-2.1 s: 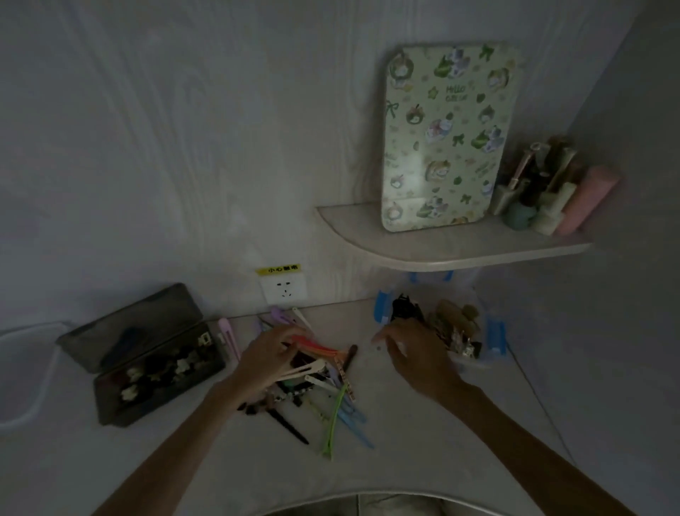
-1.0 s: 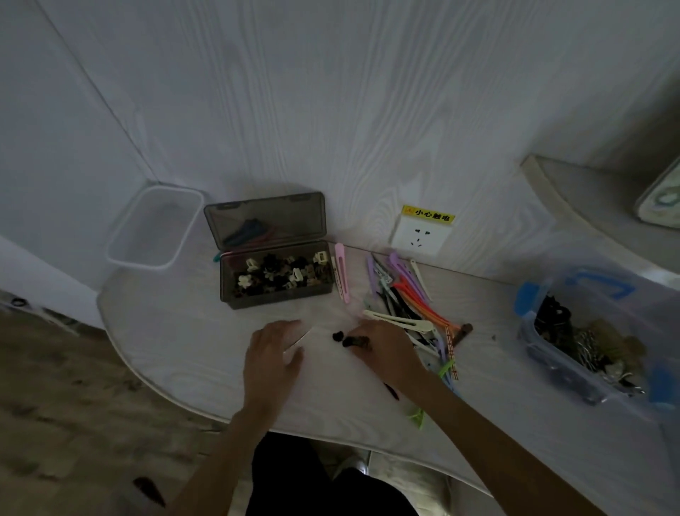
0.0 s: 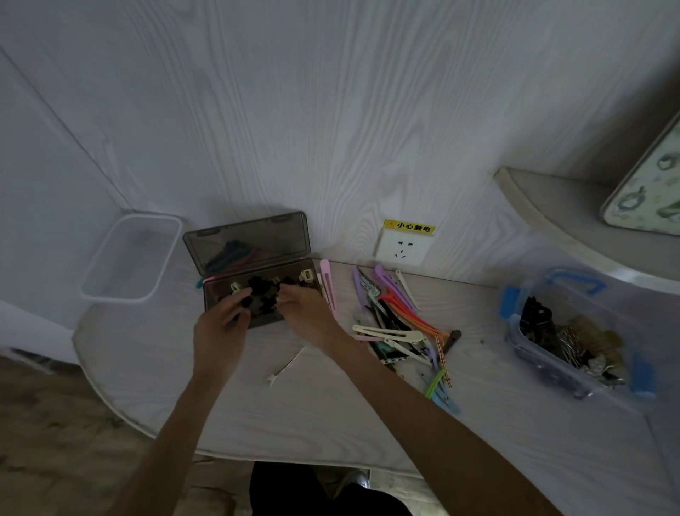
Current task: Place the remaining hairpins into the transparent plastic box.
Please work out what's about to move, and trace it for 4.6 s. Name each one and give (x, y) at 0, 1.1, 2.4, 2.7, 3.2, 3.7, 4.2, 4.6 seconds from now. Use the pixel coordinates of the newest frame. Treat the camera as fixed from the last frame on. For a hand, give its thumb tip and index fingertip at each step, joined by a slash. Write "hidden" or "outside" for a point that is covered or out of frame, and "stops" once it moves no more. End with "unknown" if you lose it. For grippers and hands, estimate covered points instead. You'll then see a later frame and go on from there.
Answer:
clear plastic box with white-rimmed lid: (132, 260) (134, 259) (142, 379) (138, 387) (161, 350) (178, 313) (210, 333) (320, 333)
left hand: (243, 311)/(248, 292) (101, 282)/(108, 296) (85, 406)/(103, 407) (72, 419)/(93, 416) (92, 371)/(85, 346) (138, 348)/(109, 322) (172, 433)/(166, 316) (276, 362)/(282, 318)
right hand: (282, 304)/(267, 303) (148, 282)/(160, 274) (132, 383)/(155, 398) (141, 385)/(166, 403) (180, 365)/(179, 383) (217, 302)/(223, 332) (243, 305)/(250, 333) (378, 277)/(381, 254)

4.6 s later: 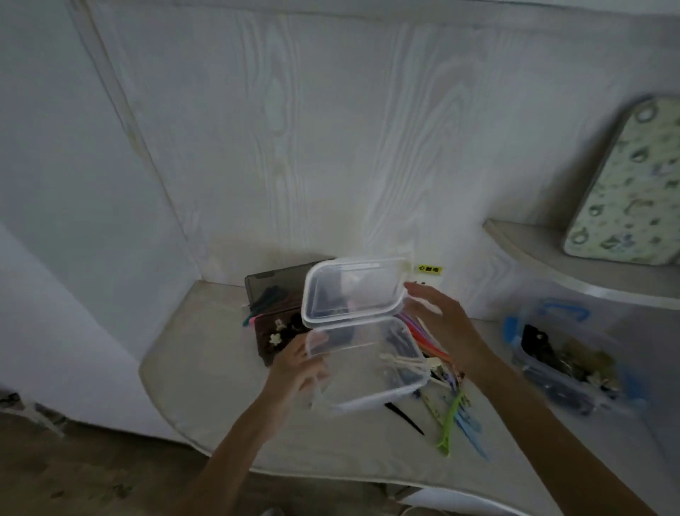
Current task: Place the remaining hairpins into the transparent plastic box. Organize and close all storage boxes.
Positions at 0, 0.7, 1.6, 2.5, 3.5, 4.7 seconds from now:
clear plastic box with white-rimmed lid: (361, 346) (341, 363) (314, 336) (328, 319) (349, 307) (349, 307)
dark gray hinged storage box: (282, 309) (271, 315) (208, 331) (214, 326) stops
long pink hair clip: (354, 320) (354, 320) (354, 320) (354, 320) (337, 327) (351, 372)
small pale pink hair clip: hidden hidden hidden (389, 366) (389, 366) (351, 308)
left hand: (329, 368)/(330, 336) (278, 352)/(279, 351) (275, 343)/(258, 338) (284, 315)/(286, 285) (302, 338)/(298, 325) (338, 315)/(344, 310)
right hand: (406, 296)/(405, 281) (389, 375)/(377, 341) (338, 321)/(351, 318) (373, 327)/(379, 319) (351, 320)/(343, 314) (380, 371)/(380, 364)

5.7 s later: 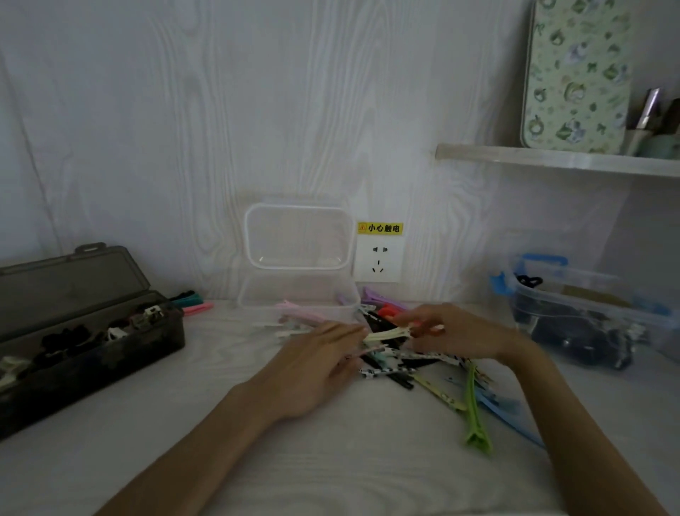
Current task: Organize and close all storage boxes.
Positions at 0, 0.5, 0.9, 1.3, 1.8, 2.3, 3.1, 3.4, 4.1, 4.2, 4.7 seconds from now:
long cream hair clip: (387, 336) (364, 337) (307, 272) (313, 290) (321, 312) stops
black-and-white spotted hair clip: (385, 372) (385, 372) (385, 372) (385, 372) (363, 371) (344, 314) hidden hidden hidden hidden hidden
slim black hair clip with white end: hidden hidden (404, 360) (404, 360) (402, 347) (365, 266) (310, 302) stops
small teal hair clip: hidden (361, 347) (361, 347) (361, 347) (361, 347) (361, 347) (358, 348) (363, 319) hidden hidden hidden
yellow patterned hair clip: (438, 392) (438, 392) (438, 392) (438, 392) (438, 392) (438, 392) (426, 361) (434, 346) (314, 278) hidden hidden
left hand: (365, 355)/(374, 320) (351, 340)/(355, 333) (269, 287)/(278, 268) (363, 319)/(367, 307) (355, 379)/(347, 363) (340, 320)/(345, 314) (380, 353)/(349, 348) (359, 323)/(352, 322) (271, 275)/(272, 268) (274, 272)/(276, 269) (522, 402)/(465, 382)
right hand: (400, 343)/(385, 320) (377, 351)/(365, 336) (323, 279)/(312, 259) (390, 326)/(387, 322) (398, 351)/(395, 341) (351, 272)/(344, 266) (400, 357)/(416, 349) (408, 331)/(417, 349) (322, 282)/(323, 283) (328, 296)/(323, 287) (518, 392)/(461, 327)

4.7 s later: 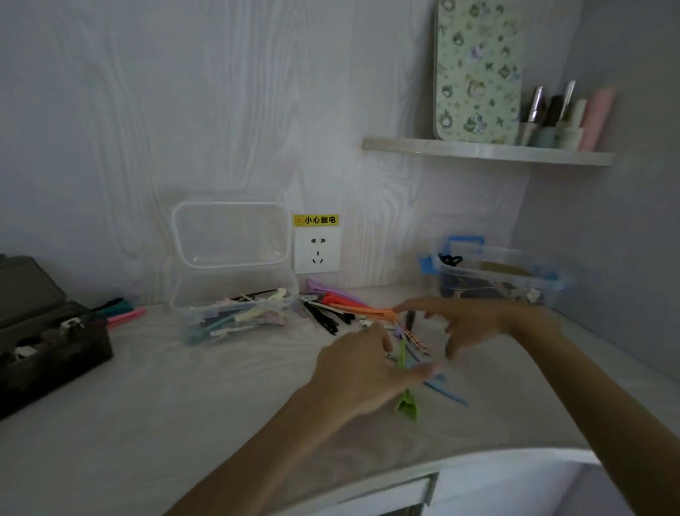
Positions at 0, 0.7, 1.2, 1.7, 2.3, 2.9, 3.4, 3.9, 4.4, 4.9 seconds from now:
long lime green hair clip: (405, 381) (280, 273) (228, 281) (221, 309) stops
light blue hair clips: (438, 386) (355, 339) (349, 307) (256, 230) (244, 298) (244, 298) (244, 298) (244, 298) (244, 298) hidden
bunch of black, white and patterned hair clips: (324, 317) (324, 317) (324, 317) (324, 317) (339, 318) (350, 343) (341, 349) (339, 350) (331, 341) (253, 265)
long black hair clip: hidden hidden hidden hidden hidden (327, 344) (329, 346) (323, 352) (248, 379) (160, 409)
small white hair clip: hidden hidden hidden hidden hidden (359, 328) (349, 335) (339, 342) (292, 339) (241, 336)
left hand: (439, 365)/(394, 355) (280, 278)/(281, 265) (207, 295)/(220, 271) (186, 267)/(181, 249) (327, 333)/(338, 300) (321, 364)/(322, 315) (335, 362)/(341, 313) (338, 364)/(333, 342) (323, 342)/(334, 324) (233, 275)/(242, 253)
right hand: (442, 358)/(394, 307) (348, 340)/(348, 331) (340, 311)/(340, 304) (245, 236)/(246, 222) (336, 336)/(325, 304) (378, 356)/(356, 314) (370, 366)/(339, 328) (346, 361)/(337, 342) (336, 349)/(328, 336) (252, 272)/(250, 267)

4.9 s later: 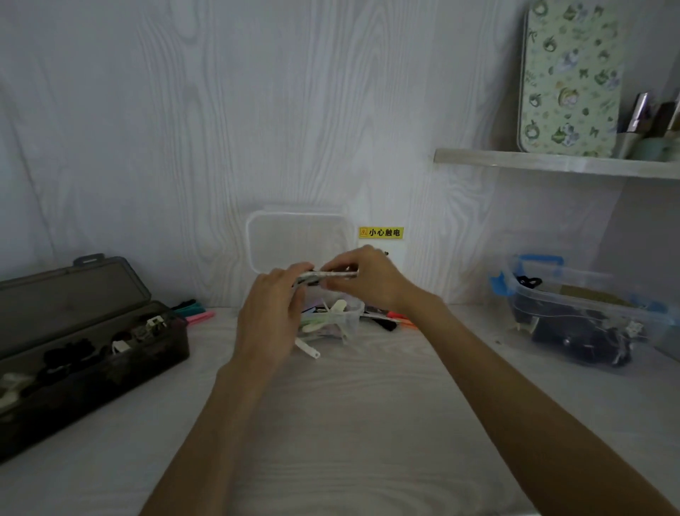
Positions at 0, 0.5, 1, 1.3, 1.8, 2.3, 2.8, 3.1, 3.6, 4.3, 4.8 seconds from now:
clear plastic box with white-rimmed lid: (304, 285) (304, 285) (304, 285) (304, 285) (304, 285) (267, 294) stops
bunch of black, white and patterned hair clips: (324, 277) (311, 309) (311, 309) hidden hidden hidden hidden hidden hidden hidden hidden
long black hair clip: (252, 408) (157, 433) stops
small white hair clip: (307, 348) (307, 348) (362, 367) (329, 277) hidden hidden hidden hidden hidden hidden hidden
red and orange long hair clips: (401, 318) (401, 318) (431, 333) (427, 333) (337, 274) (236, 310) stops
long purple hair clip: (403, 306) (403, 306) (403, 306) (403, 306) (403, 306) (403, 306) (418, 321) (429, 322) (431, 308) (316, 290) (302, 294)
small lilac hair clip: hidden hidden hidden hidden hidden hidden hidden hidden (372, 332) (310, 316) (258, 302)
bunch of small black, white and mint hair clips: hidden hidden (398, 327) (398, 327) (398, 327) (398, 327) (398, 327) (398, 327) (398, 327) (398, 327) (388, 343)
left hand: (302, 285)/(312, 264) (300, 291)/(301, 295) (362, 359)/(363, 355) (318, 283)/(322, 277) (297, 271)/(297, 275) (322, 291)/(310, 296) (370, 324)/(351, 297) (372, 317)/(370, 303) (359, 326)/(361, 327) (267, 265)/(266, 241) (354, 347)/(364, 312)
right hand: (321, 284)/(318, 278) (382, 290)/(369, 285) (436, 346)/(418, 324) (433, 346)/(430, 333) (346, 281)/(337, 267) (344, 287)/(329, 288) (433, 332)/(399, 314) (422, 327)/(414, 316) (428, 313)/(420, 310) (341, 280)/(321, 264) (381, 357)/(371, 329)

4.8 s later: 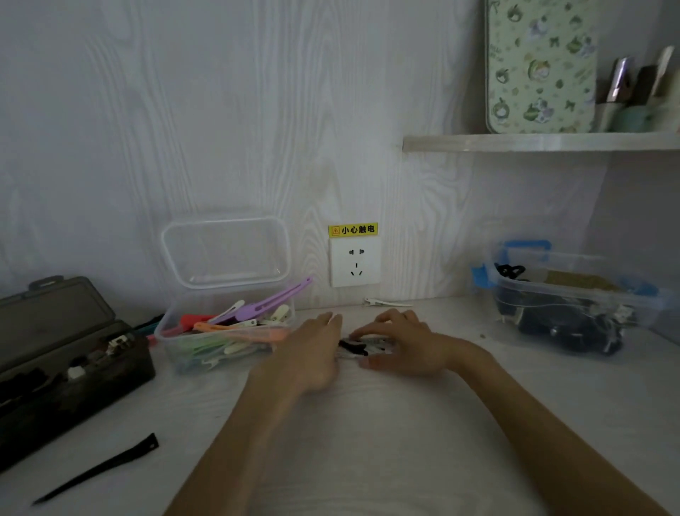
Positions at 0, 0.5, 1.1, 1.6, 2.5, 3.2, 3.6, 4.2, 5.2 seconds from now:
clear plastic box with white-rimmed lid: (226, 305) (226, 305) (226, 305) (226, 305) (226, 305) (226, 305) (221, 305) (286, 307) (280, 299)
dark gray hinged storage box: (66, 359) (66, 359) (66, 359) (66, 359) (66, 359) (66, 359) (66, 359) (66, 359) (74, 377)
long black hair clip: (101, 467) (101, 467) (101, 467) (101, 467) (101, 467) (101, 467) (101, 467) (247, 304) (292, 324)
long purple hair clip: (273, 300) (273, 300) (273, 300) (266, 296) (211, 321) stops
bunch of small black, white and mint hair clips: (359, 348) (372, 348) (366, 331) (245, 322) (245, 322) hidden hidden hidden hidden
slim cream hair clip: (387, 303) (387, 303) (387, 303) (387, 303) hidden (326, 315) (322, 329) (317, 351) (301, 347)
left hand: (329, 353)/(340, 314) (361, 362)/(357, 326) (359, 335)/(352, 322) (248, 311)/(250, 304) (213, 291)/(219, 276) (309, 309)/(316, 299) (131, 386)/(128, 378) (248, 303)/(255, 294) (111, 351)/(132, 327)
right hand: (357, 361)/(348, 331) (376, 370)/(366, 336) (362, 343)/(356, 336) (291, 286)/(304, 260) (349, 284)/(343, 277) (327, 325)/(323, 308) (234, 336)/(225, 311) (308, 335)/(305, 316) (145, 354)/(132, 326)

